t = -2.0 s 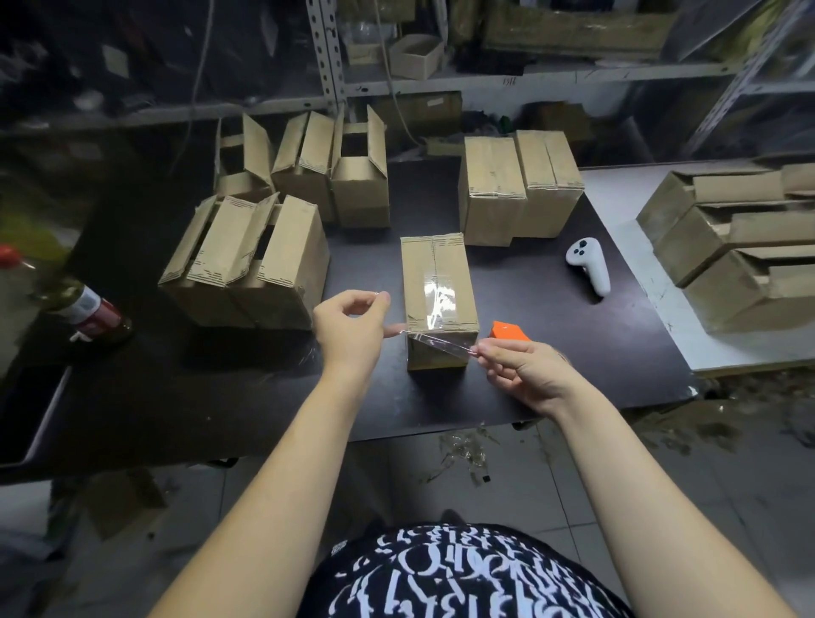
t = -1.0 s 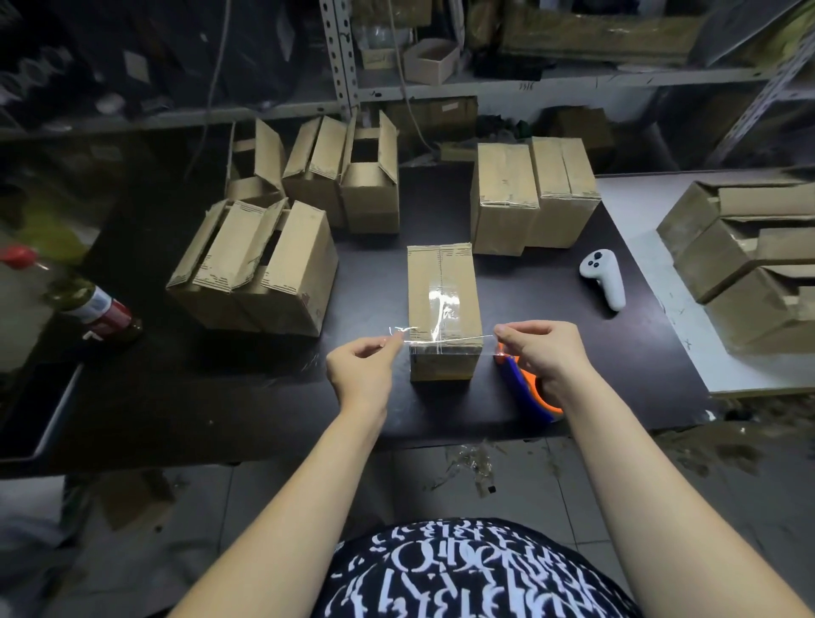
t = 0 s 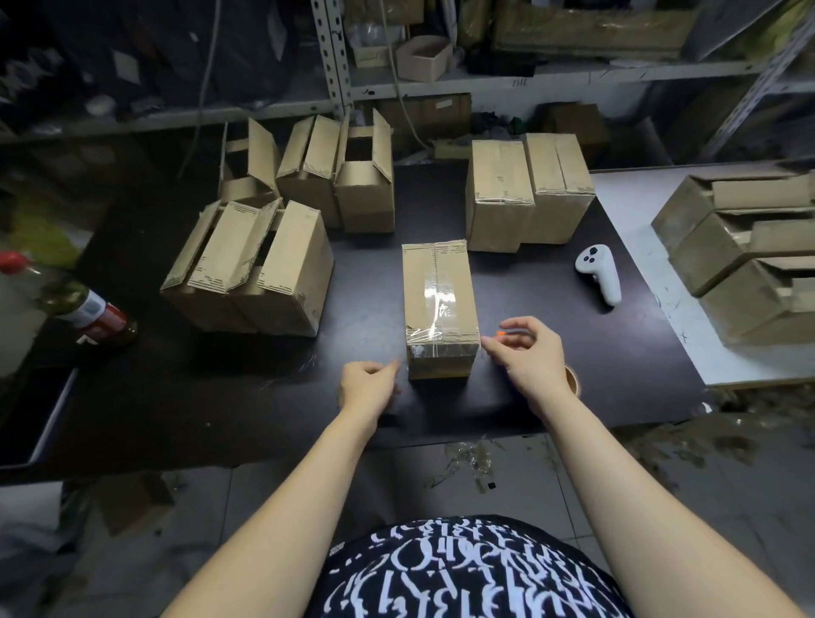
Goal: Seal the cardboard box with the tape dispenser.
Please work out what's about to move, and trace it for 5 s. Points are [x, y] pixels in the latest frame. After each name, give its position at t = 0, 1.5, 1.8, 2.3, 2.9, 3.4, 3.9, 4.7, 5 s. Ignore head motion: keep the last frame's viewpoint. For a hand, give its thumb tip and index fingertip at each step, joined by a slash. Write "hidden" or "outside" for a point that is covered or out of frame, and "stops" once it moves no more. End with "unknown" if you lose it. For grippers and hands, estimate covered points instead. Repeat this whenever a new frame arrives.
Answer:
small cardboard box: [439, 307] [438, 307] [437, 308] [439, 308] [436, 307] [430, 303] [416, 302] [439, 312] [441, 320]
orange and blue tape dispenser: [535, 364] [535, 364] [535, 364] [535, 364] [535, 364] [535, 364] [535, 364] [527, 355] [528, 307]
strip of clear tape: [442, 339] [444, 345] [441, 341] [450, 339] [467, 336] [493, 298] [457, 253] [446, 252] hidden
left hand: [398, 360]/[398, 379] [414, 352]/[415, 337] [410, 349]/[413, 344] [415, 358]/[420, 347] [392, 271]/[383, 246] [383, 286]/[366, 258] [391, 323]/[371, 299] [434, 321]/[396, 300] [433, 277]/[433, 262]
right hand: [482, 341]/[500, 331] [481, 344]/[471, 345] [471, 350]/[473, 344] [488, 348]/[482, 336] [480, 337]/[488, 350] [471, 329]/[490, 300] [454, 321]/[464, 295] [516, 371]/[541, 371] [512, 326]/[535, 330]

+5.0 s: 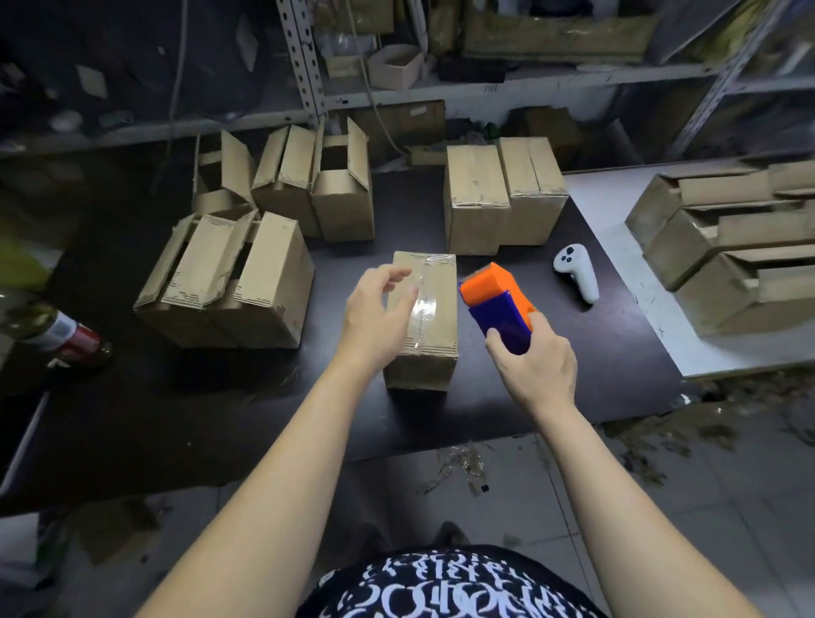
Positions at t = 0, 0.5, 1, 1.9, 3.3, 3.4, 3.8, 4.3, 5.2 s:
orange and blue tape dispenser: [502, 310] [468, 325] [457, 309] [483, 294] [528, 316] [510, 332] [498, 358] stops
strip of clear tape: hidden hidden hidden [437, 228] [468, 250] [446, 244] [435, 259] [427, 308] [417, 348]
left hand: [410, 283]/[410, 269] [438, 280]/[444, 276] [422, 250]/[427, 250] [416, 190]/[419, 191] [420, 197]/[424, 203] [416, 217]/[418, 215] [415, 264]/[418, 259] [389, 289]/[391, 287] [371, 334]/[376, 337]
right hand: [491, 328]/[514, 331] [445, 356]/[486, 345] [440, 339]/[486, 335] [468, 309]/[497, 334] [516, 325]/[537, 347] [504, 348]/[523, 356] [465, 287]/[446, 261] [461, 311]/[468, 343] [460, 334]/[463, 360]

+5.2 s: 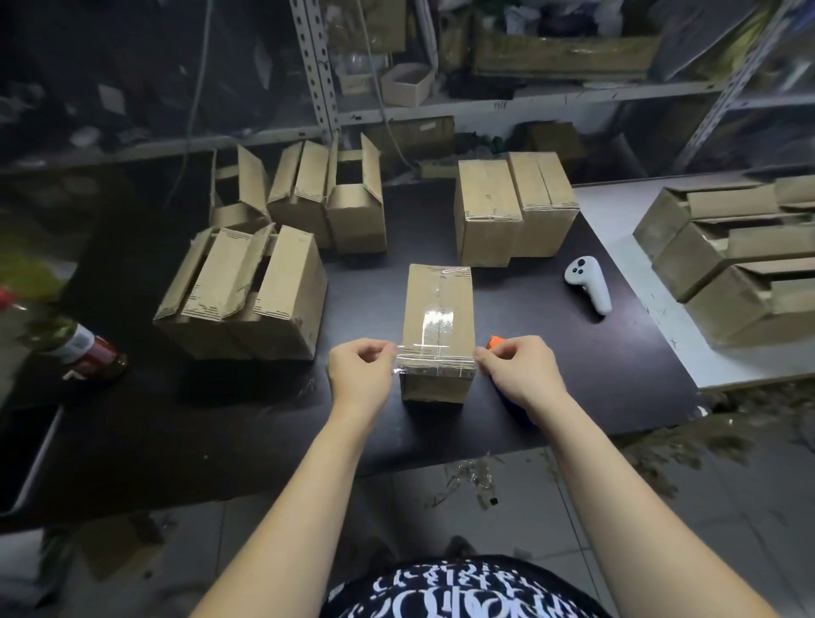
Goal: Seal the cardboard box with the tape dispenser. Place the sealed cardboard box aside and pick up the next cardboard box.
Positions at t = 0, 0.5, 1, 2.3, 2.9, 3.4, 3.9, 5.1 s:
small cardboard box: [438, 331] [438, 331] [438, 331] [441, 334] [438, 332] [438, 333] [436, 328] [441, 220]
strip of clear tape: [437, 361] [438, 363] [437, 367] [443, 371] [442, 367] [440, 365] [438, 359] [440, 235]
left hand: [391, 347]/[396, 350] [392, 355]/[396, 357] [393, 358]/[397, 351] [405, 375]/[409, 370] [411, 380]/[408, 371] [401, 387]/[397, 368] [400, 377]/[402, 372] [410, 239]/[407, 226]
right hand: [480, 347]/[483, 373] [477, 353]/[477, 366] [466, 367]/[462, 373] [478, 381]/[477, 375] [478, 378]/[478, 373] [488, 375]/[478, 359] [471, 360]/[471, 351] [465, 219]/[469, 210]

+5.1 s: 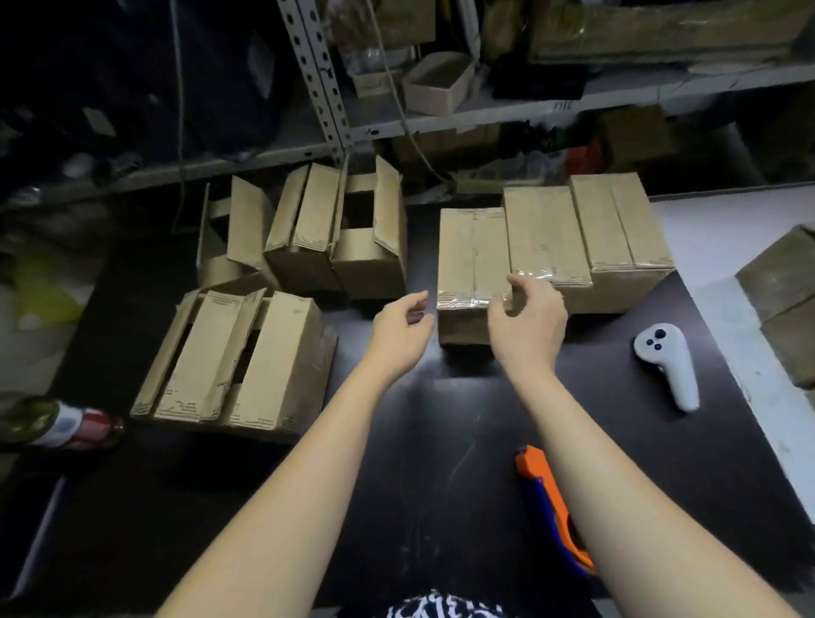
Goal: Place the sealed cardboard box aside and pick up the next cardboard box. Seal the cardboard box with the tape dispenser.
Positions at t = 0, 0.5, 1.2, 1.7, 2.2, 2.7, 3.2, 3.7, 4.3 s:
orange and blue tape dispenser: [558, 510] [558, 510] [558, 510] [558, 510] [558, 510] [558, 510] [558, 510] [560, 494] [526, 447]
small cardboard box: [276, 366] [274, 367] [301, 369] [384, 418] [413, 482] [428, 497] [431, 486] [431, 497] [426, 513]
left hand: [428, 316]/[426, 292] [225, 316]/[243, 299] [262, 330]/[276, 298] [337, 393]/[307, 358] [370, 491]/[335, 471] [368, 509]/[341, 461] [371, 480]/[364, 441] [371, 481]/[365, 441] [365, 478]/[350, 421]
right hand: [501, 296]/[508, 279] [297, 408]/[313, 362] [306, 434]/[306, 393] [458, 455]/[453, 430] [505, 483]/[502, 447] [502, 486]/[516, 449] [526, 473]/[514, 471] [533, 516]/[560, 515] [499, 485]/[554, 491]

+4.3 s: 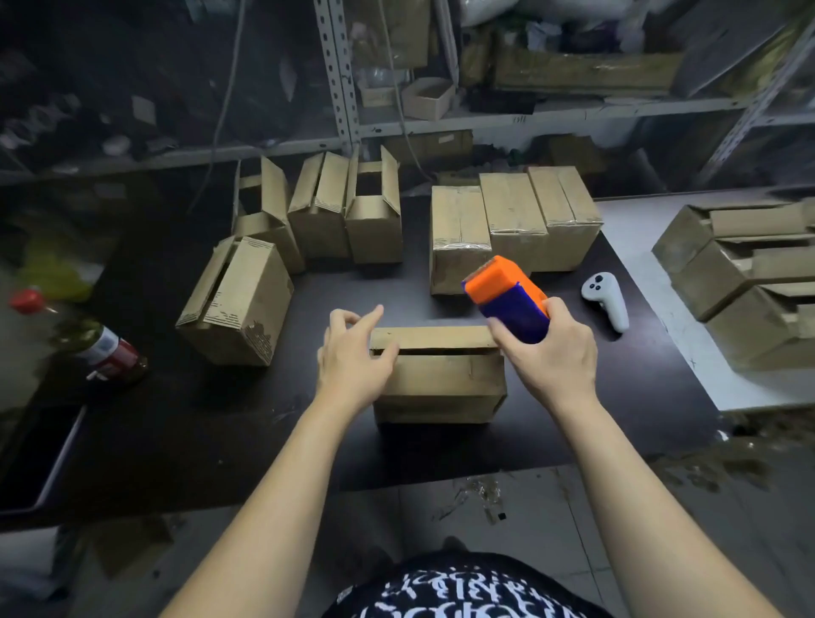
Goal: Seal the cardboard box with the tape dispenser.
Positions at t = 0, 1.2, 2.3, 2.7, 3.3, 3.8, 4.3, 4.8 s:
orange and blue tape dispenser: [509, 301] [458, 310] [480, 321] [466, 322] [482, 327] [475, 339] [470, 340] [463, 342]
left hand: [392, 338]/[378, 302] [417, 269]/[413, 277] [337, 294]/[338, 296] [313, 283]/[317, 291] [382, 363]/[360, 315] [379, 375]/[352, 337] [346, 341]/[353, 351] [354, 357]/[360, 367]
right hand: [493, 318]/[529, 321] [451, 354]/[475, 321] [484, 353]/[495, 305] [466, 357]/[474, 305] [462, 343]/[484, 310] [451, 344]/[472, 324] [450, 341]/[469, 324] [445, 339]/[465, 325]

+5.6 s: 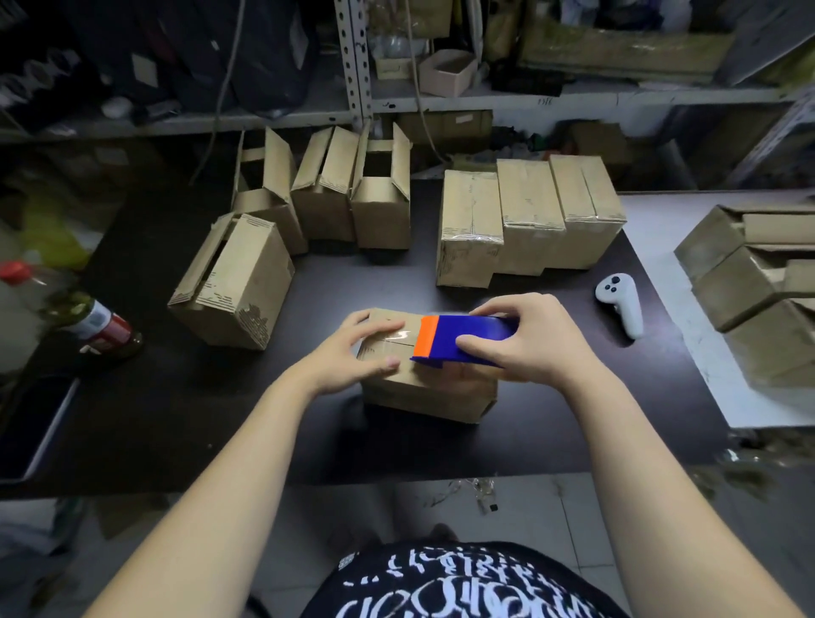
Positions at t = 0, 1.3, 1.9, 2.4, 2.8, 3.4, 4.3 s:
orange and blue tape dispenser: [465, 340] [544, 347] [580, 372] [552, 383] [553, 388] [536, 393] [491, 363]
small cardboard box: [427, 367] [437, 358] [439, 358] [440, 360] [435, 360] [388, 324] [394, 327]
left hand: [400, 360]/[404, 323] [404, 332]/[415, 318] [401, 324]/[415, 314] [400, 324]/[415, 313] [395, 328]/[413, 317] [378, 339]/[357, 325] [403, 361]/[394, 326]
right hand: [464, 339]/[468, 323] [547, 354]/[551, 336] [583, 383]/[599, 368] [548, 400]/[590, 398] [542, 375]/[574, 394] [532, 376]/[564, 408] [484, 373]/[506, 394]

